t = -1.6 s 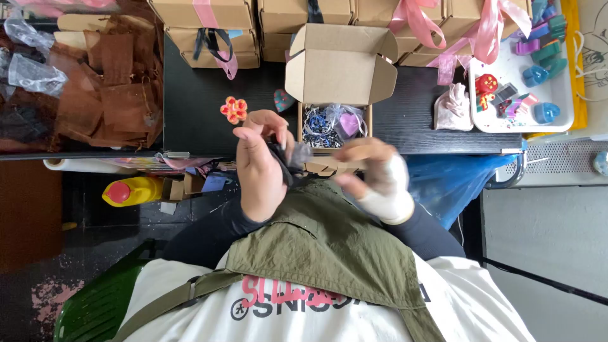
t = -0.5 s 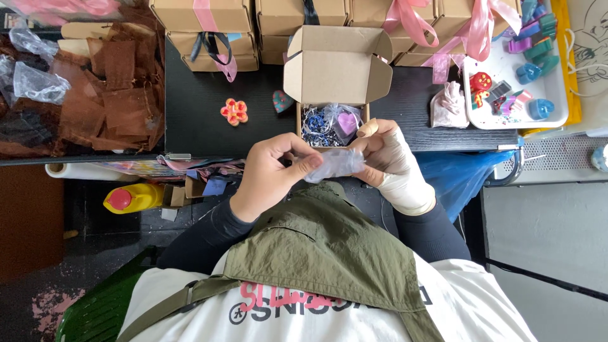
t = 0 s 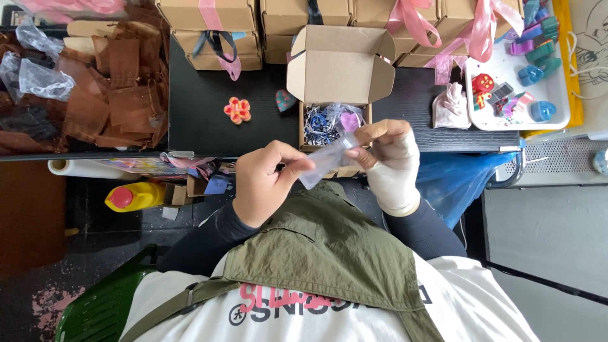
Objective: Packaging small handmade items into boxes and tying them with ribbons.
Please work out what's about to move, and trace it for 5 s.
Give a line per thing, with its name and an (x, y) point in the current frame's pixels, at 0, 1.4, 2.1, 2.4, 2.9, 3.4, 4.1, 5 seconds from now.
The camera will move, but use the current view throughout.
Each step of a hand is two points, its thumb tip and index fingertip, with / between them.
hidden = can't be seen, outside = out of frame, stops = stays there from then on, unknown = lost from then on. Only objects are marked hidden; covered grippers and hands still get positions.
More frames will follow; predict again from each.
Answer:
small cardboard mailer box: (337, 97) (337, 97) (346, 81) (354, 79) (347, 82) stops
light grey organza pouch: (326, 160) (289, 182) (236, 153) (243, 152) (272, 151) (303, 156) (316, 179) (310, 172)
teal and pink heart trinket: (285, 100) (285, 100) (288, 118) (289, 127) (291, 144) (310, 153) (313, 180) (306, 173)
left hand: (311, 160)/(300, 159) (264, 163)/(285, 124) (250, 162)/(239, 144) (255, 156)/(240, 143) (278, 147)/(267, 135) (323, 170)/(312, 143) (307, 161)/(308, 177) (282, 125)/(298, 135)
right hand: (348, 153)/(372, 133) (312, 185)/(308, 164) (282, 115)/(252, 87) (282, 108)/(256, 84) (289, 169)/(298, 117) (304, 187)/(305, 142) (333, 181)/(342, 171) (336, 184)/(340, 191)

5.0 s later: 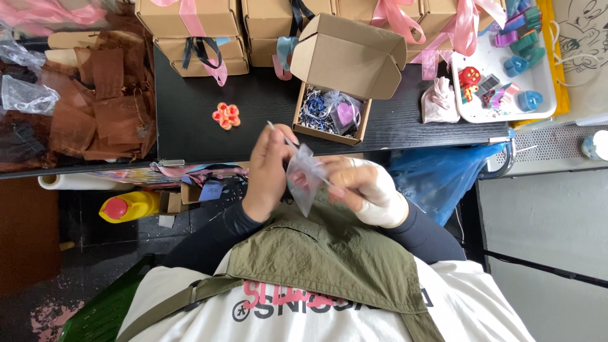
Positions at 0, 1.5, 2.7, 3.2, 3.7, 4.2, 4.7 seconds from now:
small cardboard mailer box: (339, 87) (337, 87) (353, 64) (358, 69) (344, 80) stops
light grey organza pouch: (304, 178) (352, 84) (331, 97) (330, 99) (321, 100) stops
teal and pink heart trinket: (300, 180) (343, 94) hidden hidden (316, 101) stops
orange and red flower trinket: (226, 116) (226, 116) (226, 116) (226, 116) (231, 115) (327, 160) (351, 169)
black organza pouch: hidden hidden hidden hidden hidden (337, 174) (284, 147)
left hand: (274, 131)/(291, 141) (316, 135)/(306, 120) (328, 123)/(320, 108) (331, 122)/(323, 103) (250, 125)/(223, 99) (333, 179)/(334, 137) (262, 109)/(284, 105)
right hand: (330, 190)/(334, 196) (350, 101)/(371, 58) (349, 108)/(329, 80) (345, 117)/(332, 87) (396, 121)/(395, 115) (341, 171)/(330, 123) (353, 191)/(349, 135)

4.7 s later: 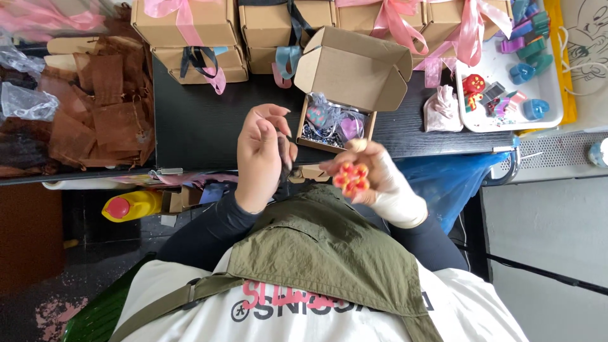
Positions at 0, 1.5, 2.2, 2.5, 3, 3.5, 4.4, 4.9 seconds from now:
orange and red flower trinket: (351, 179) (378, 171) (363, 164) (356, 162) (345, 171) (333, 177) (331, 174) (326, 172)
black organza pouch: (284, 157) (319, 197) (317, 196) (325, 184) (324, 186) (319, 177) (315, 176) (314, 175)
left hand: (262, 119)/(284, 115) (318, 165)/(318, 163) (315, 159)/(319, 163) (320, 160)/(327, 163) (329, 212)/(347, 155) (336, 195)/(332, 147) (335, 191)/(327, 158) (338, 191)/(332, 161)
right hand: (352, 203)/(350, 145) (382, 192)/(393, 136) (366, 190)/(386, 128) (356, 186)/(374, 129) (330, 190)/(360, 161) (331, 184)/(343, 169) (323, 189)/(340, 155) (328, 190)/(342, 148)

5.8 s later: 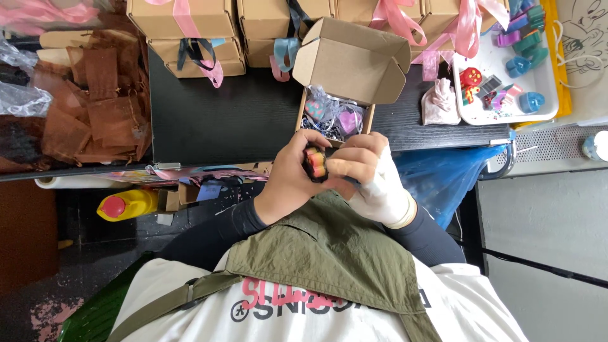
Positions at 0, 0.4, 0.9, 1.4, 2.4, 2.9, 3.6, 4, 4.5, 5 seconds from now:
small cardboard mailer box: (343, 87) (343, 87) (343, 87) (343, 87) (348, 94) (347, 97) (355, 95) (354, 94) (349, 99) (351, 125)
light grey organza pouch: (320, 106) (320, 106) (320, 106) (320, 106) (320, 106) (320, 106) (320, 106) (320, 106) (320, 106) (323, 123)
orange and red flower trinket: (316, 162) (328, 162) (321, 183) (306, 174) (339, 126) (334, 142) (344, 136) (344, 137) (336, 139) (340, 145)
black organza pouch: (313, 166) (323, 167) (330, 180) (313, 166) (345, 121) (334, 135) (348, 128) (347, 130) (340, 131) (343, 136)
left hand: (338, 177)/(323, 143) (344, 198)/(336, 142) (322, 154)/(330, 165) (297, 132)/(314, 138) (319, 140)/(314, 137) (316, 153)/(314, 151) (342, 145)/(340, 126) (343, 139)/(336, 129) (327, 157)/(285, 75) (323, 161)/(307, 100)
right hand: (323, 182)/(331, 165) (339, 164)/(354, 160) (354, 168)/(367, 158) (322, 178)/(340, 152) (348, 119)/(363, 96) (339, 134)/(336, 115) (361, 127)/(378, 91) (388, 124)/(403, 109) (390, 135)/(416, 86) (348, 191)/(437, 123)

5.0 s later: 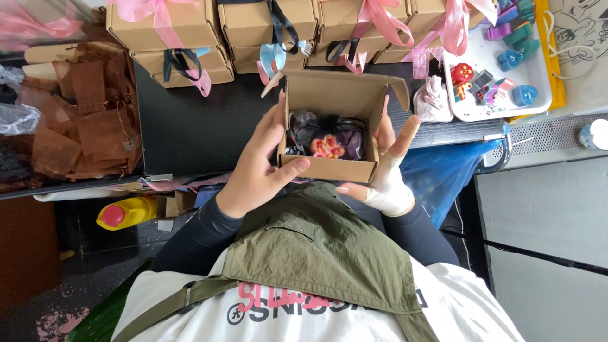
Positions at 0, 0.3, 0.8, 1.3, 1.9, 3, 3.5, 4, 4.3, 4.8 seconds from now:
small cardboard mailer box: (333, 128) (324, 153) (326, 154) (320, 169) (309, 133) (315, 92) stops
left hand: (310, 164)/(291, 104) (303, 159)/(297, 123) (314, 178)/(301, 132) (303, 171)/(292, 120) (289, 161)/(285, 162) (158, 179)/(146, 185) (148, 182)/(146, 183) (142, 179)/(139, 181) (161, 174)/(147, 183) (144, 182)/(141, 181)
right hand: (338, 192)/(421, 122) (335, 194)/(415, 129) (342, 177)/(372, 113) (348, 186)/(381, 109) (330, 162)/(325, 133) (312, 131)/(317, 99) stops

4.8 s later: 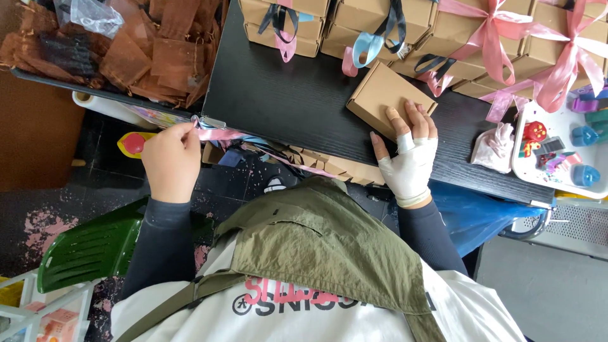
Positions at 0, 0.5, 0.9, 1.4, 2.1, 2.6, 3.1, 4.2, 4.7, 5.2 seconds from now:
pink satin ribbon: (220, 134) (218, 135) (219, 135) (221, 135) (216, 143) (218, 141) (223, 132) (303, 141) (364, 153) (373, 213)
left hand: (197, 129)/(193, 126) (199, 129)/(194, 130) (198, 130)/(195, 128) (198, 133)/(190, 121) (205, 139)/(189, 121) (211, 140)/(177, 111) (196, 119)/(198, 108) (164, 130)/(166, 128) (208, 137)/(235, 126) (372, 231)/(391, 220)
right hand: (374, 137)/(391, 111) (373, 137)/(390, 112) (374, 138)/(391, 110) (381, 140)/(399, 122) (223, 169)/(215, 140) (231, 159)/(223, 130) (234, 148)/(226, 106) (425, 133)/(421, 119) (525, 192)/(532, 178) (394, 227)/(389, 171)

